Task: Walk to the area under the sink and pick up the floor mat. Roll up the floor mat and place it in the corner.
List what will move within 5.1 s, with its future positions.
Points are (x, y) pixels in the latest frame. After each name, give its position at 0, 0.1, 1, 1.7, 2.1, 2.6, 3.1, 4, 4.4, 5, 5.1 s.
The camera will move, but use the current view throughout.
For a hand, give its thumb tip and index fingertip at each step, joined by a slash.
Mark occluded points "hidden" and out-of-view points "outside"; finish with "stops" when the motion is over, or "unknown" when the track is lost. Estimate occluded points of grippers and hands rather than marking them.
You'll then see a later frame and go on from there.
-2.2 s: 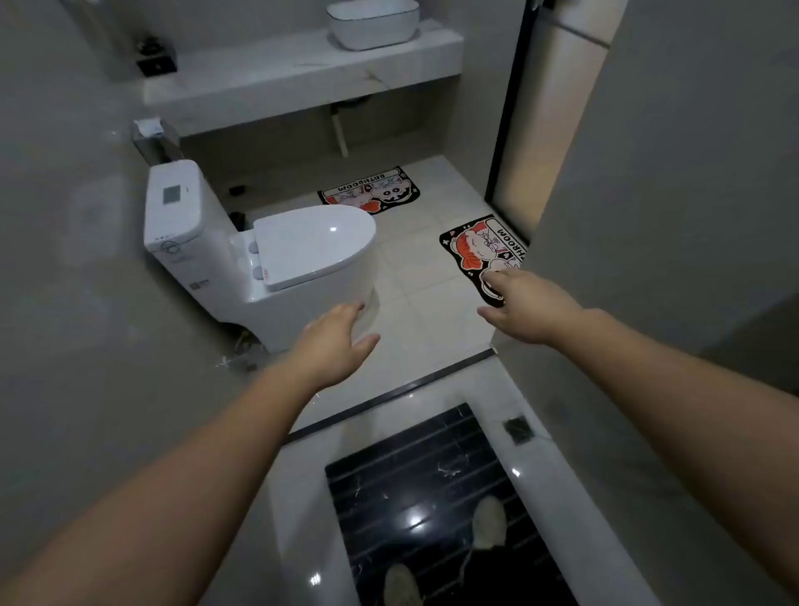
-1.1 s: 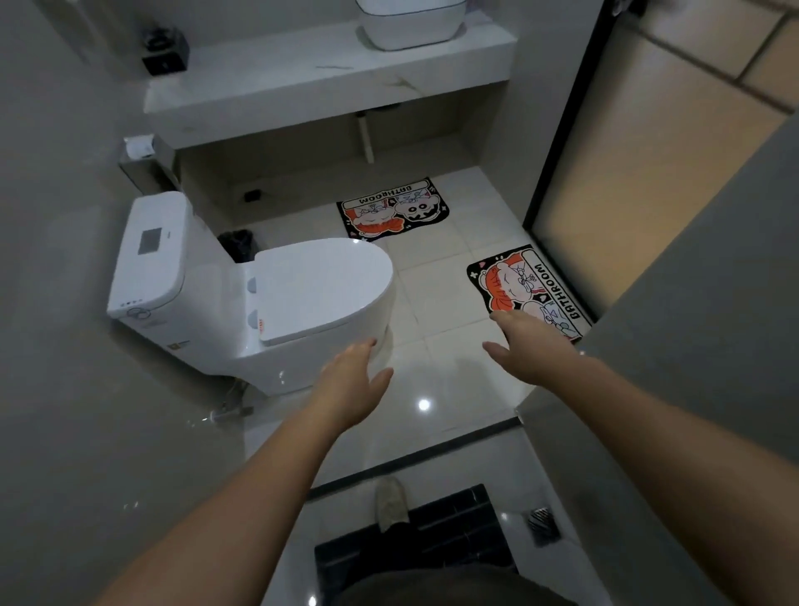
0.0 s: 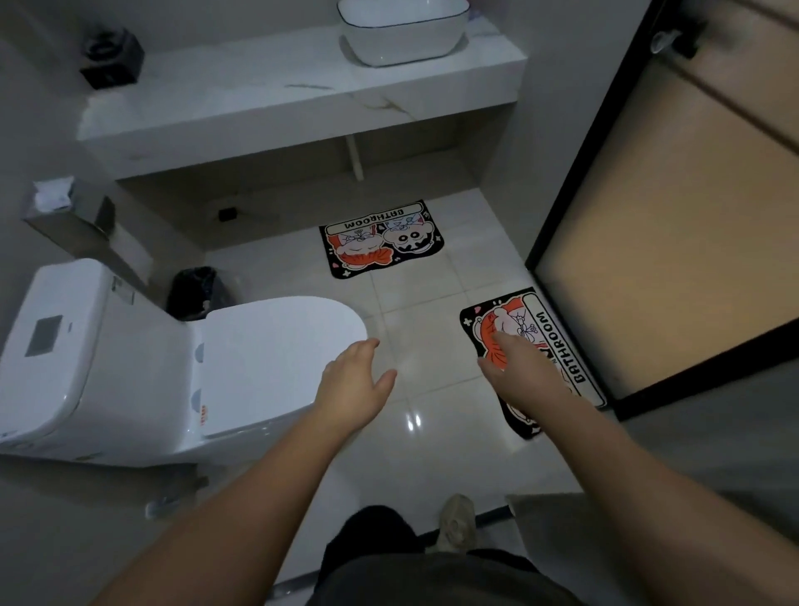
left hand: (392, 365)/(373, 335) (396, 349)/(378, 322) (347, 235)/(339, 221) (387, 166)/(374, 160) (388, 151)/(375, 146) (356, 128)/(349, 125) (344, 129)/(341, 127) (361, 192)/(359, 190) (373, 220)/(372, 209) (385, 221)/(387, 210) (384, 222)/(386, 210)
right hand: (480, 357)/(494, 331) (477, 342)/(490, 320) (423, 232)/(438, 220) (451, 158)/(458, 149) (450, 138)/(454, 133) (416, 123)/(422, 120) (397, 114)/(404, 113) (388, 187)/(389, 185) (402, 221)/(403, 219) (426, 232)/(430, 223) (423, 227)/(429, 221)

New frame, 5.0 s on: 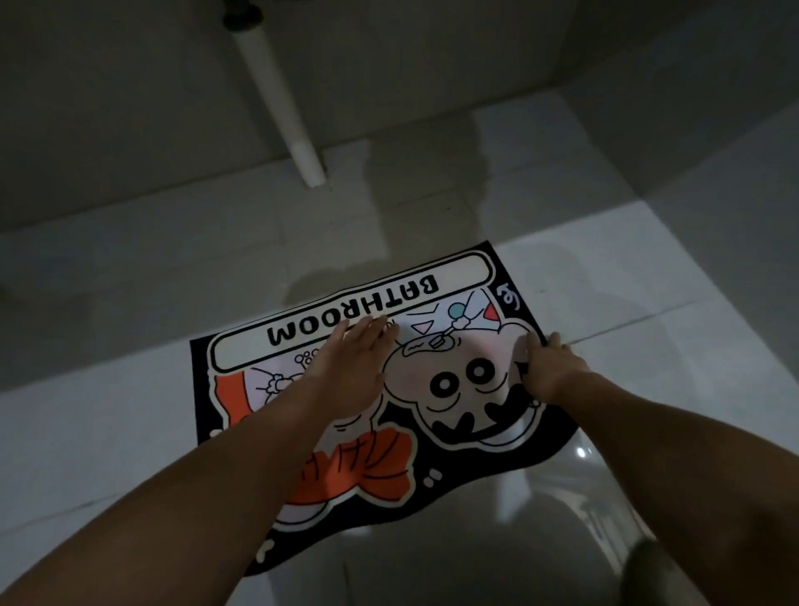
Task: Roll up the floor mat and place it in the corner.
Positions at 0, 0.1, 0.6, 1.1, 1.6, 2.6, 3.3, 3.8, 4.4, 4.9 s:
black cartoon bathroom mat: (385, 400) (383, 401) (380, 404) (384, 365) (407, 348) (405, 358) (402, 342) stops
left hand: (387, 366)/(393, 317) (383, 368)/(391, 319) (365, 360)/(384, 322) (392, 260)/(394, 196) (398, 269)/(354, 246) (355, 264)/(344, 263) (330, 257)/(338, 237) (350, 245)/(342, 237) (363, 249)/(362, 228) (343, 258)/(343, 232)
right hand: (526, 380)/(534, 336) (518, 363)/(530, 333) (500, 358)/(504, 342) (473, 244)/(417, 216) (470, 216)/(437, 222) (430, 274)/(371, 208) (432, 248)/(419, 222) (408, 243)/(383, 203) (392, 236)/(395, 222) (415, 245)/(405, 211)

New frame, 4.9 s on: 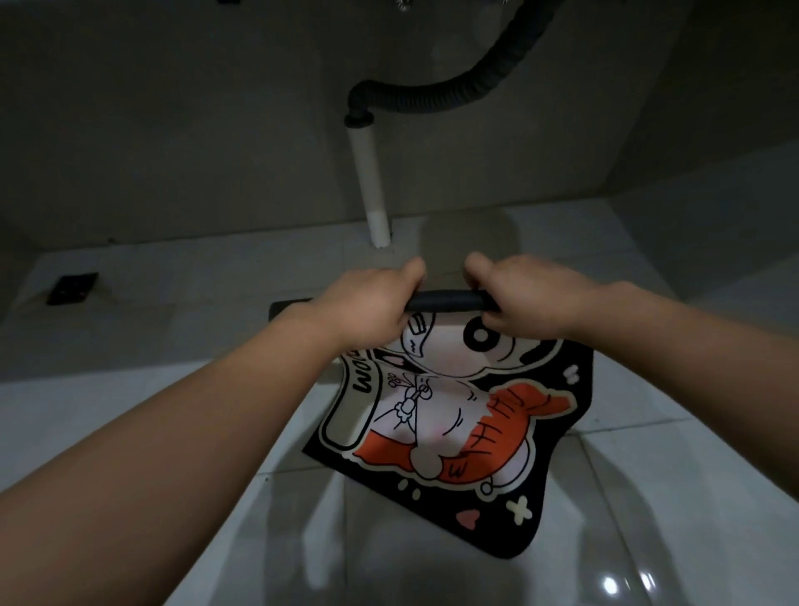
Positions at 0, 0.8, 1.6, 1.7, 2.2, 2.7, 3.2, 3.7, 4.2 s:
black cartoon bathroom mat: (447, 394) (436, 372) (443, 368) (450, 368) (438, 356) (452, 350) (431, 341) (428, 339) (445, 325)
left hand: (412, 305)/(417, 284) (409, 299)/(417, 287) (447, 319)/(429, 288) (433, 344)/(419, 301) (435, 312)/(433, 286) (415, 333)/(418, 310) (426, 319)/(422, 290) (412, 313)/(415, 297) (412, 339)/(415, 306)
right hand: (474, 304)/(470, 276) (466, 302)/(465, 283) (475, 323)/(470, 313) (466, 314)/(459, 295) (470, 347)/(463, 314) (457, 306)/(454, 285) (464, 333)/(455, 319) (454, 351)/(457, 319) (468, 301)/(458, 284)

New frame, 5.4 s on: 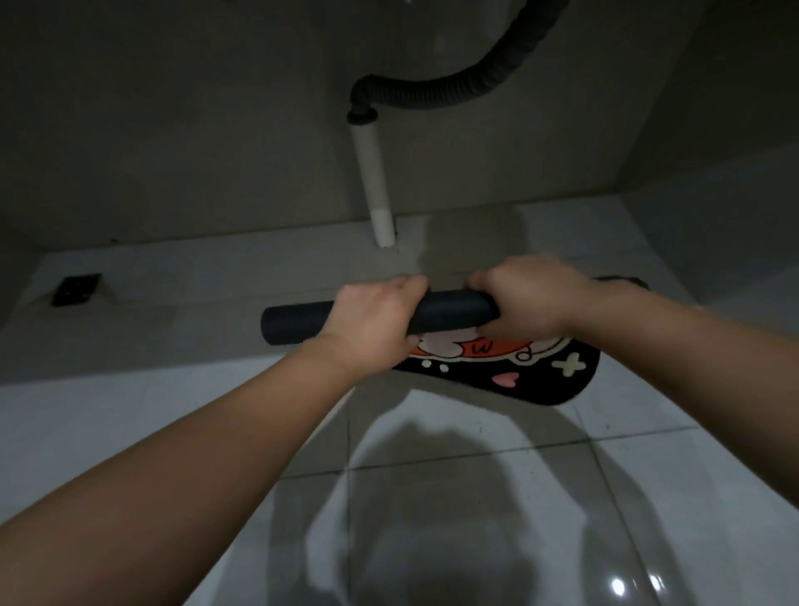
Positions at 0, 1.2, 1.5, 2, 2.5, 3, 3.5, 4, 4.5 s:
black cartoon bathroom mat: (456, 322) (446, 336) (447, 329) (446, 327) (565, 283) (658, 290) (652, 298) (665, 297) (670, 300)
left hand: (424, 325)/(425, 287) (418, 343)/(417, 315) (435, 353)/(421, 312) (424, 339)/(418, 310) (539, 301)/(513, 294) (760, 285)/(737, 298) (698, 300)/(691, 307) (714, 332)/(707, 322) (720, 338)/(704, 336)
right hand: (478, 324)/(468, 304) (479, 366)/(469, 331) (479, 340)/(470, 311) (508, 360)/(489, 330) (603, 327)/(614, 300) (754, 328)/(770, 314) (758, 367)/(743, 353) (746, 353)/(740, 342) (756, 358)/(747, 344)

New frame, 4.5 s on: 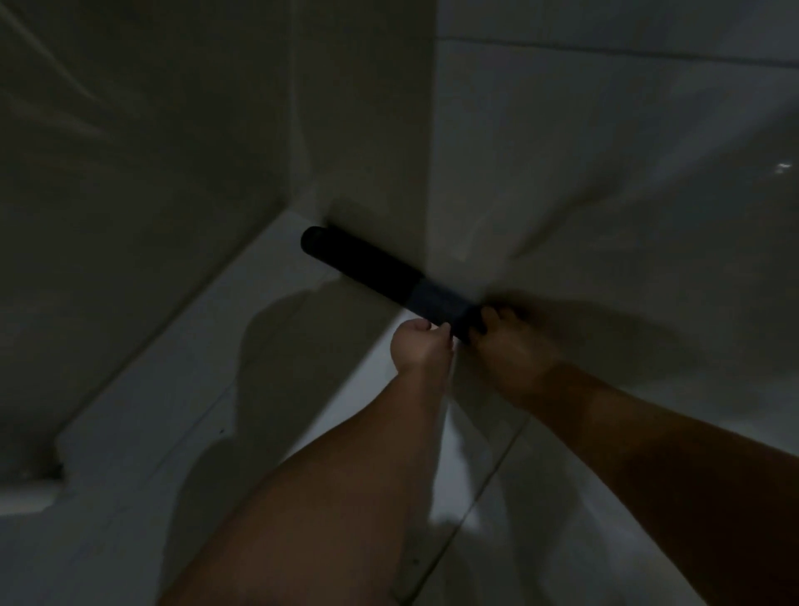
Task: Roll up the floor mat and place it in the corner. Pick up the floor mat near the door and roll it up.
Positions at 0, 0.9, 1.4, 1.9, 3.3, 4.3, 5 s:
black cartoon bathroom mat: (406, 289) (392, 279) (392, 279) (392, 279) hidden hidden hidden
left hand: (452, 325)/(440, 333) (677, 511)/(683, 493) outside unknown
right hand: (485, 342)/(474, 320) outside unknown

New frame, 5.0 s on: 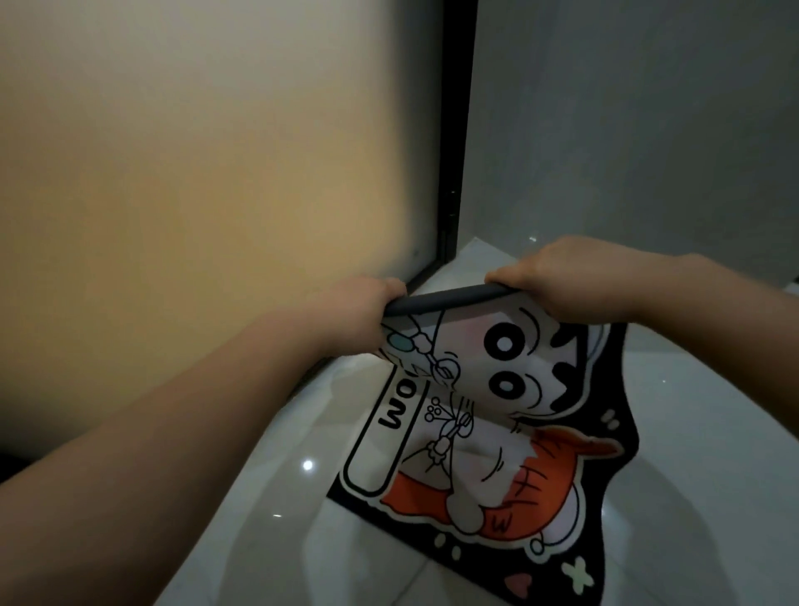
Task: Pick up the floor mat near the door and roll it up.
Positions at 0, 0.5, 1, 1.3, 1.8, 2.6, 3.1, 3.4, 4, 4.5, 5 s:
black cartoon bathroom mat: (487, 419) (479, 423) (480, 414) (476, 408) (471, 400) (457, 389) (459, 385) (447, 384) (451, 381) (478, 361) (457, 351)
left hand: (370, 319)/(395, 312) (399, 329)/(376, 328) (374, 313)/(385, 306) (406, 311)/(396, 291) (370, 305)/(377, 290) (421, 319)/(414, 281) (407, 341)/(398, 306) (407, 310)/(426, 286) (411, 319)/(409, 301) (423, 347)/(422, 316) (426, 333)/(419, 286)
right hand: (519, 287)/(480, 283) (501, 308)/(462, 263) (492, 306)/(499, 290) (466, 321)/(462, 274) (461, 304)/(452, 272) (436, 323)/(447, 296) (452, 317)/(455, 300) (456, 345)/(435, 294) (445, 343)/(436, 309) (473, 320)/(464, 305) (463, 320)/(465, 305)

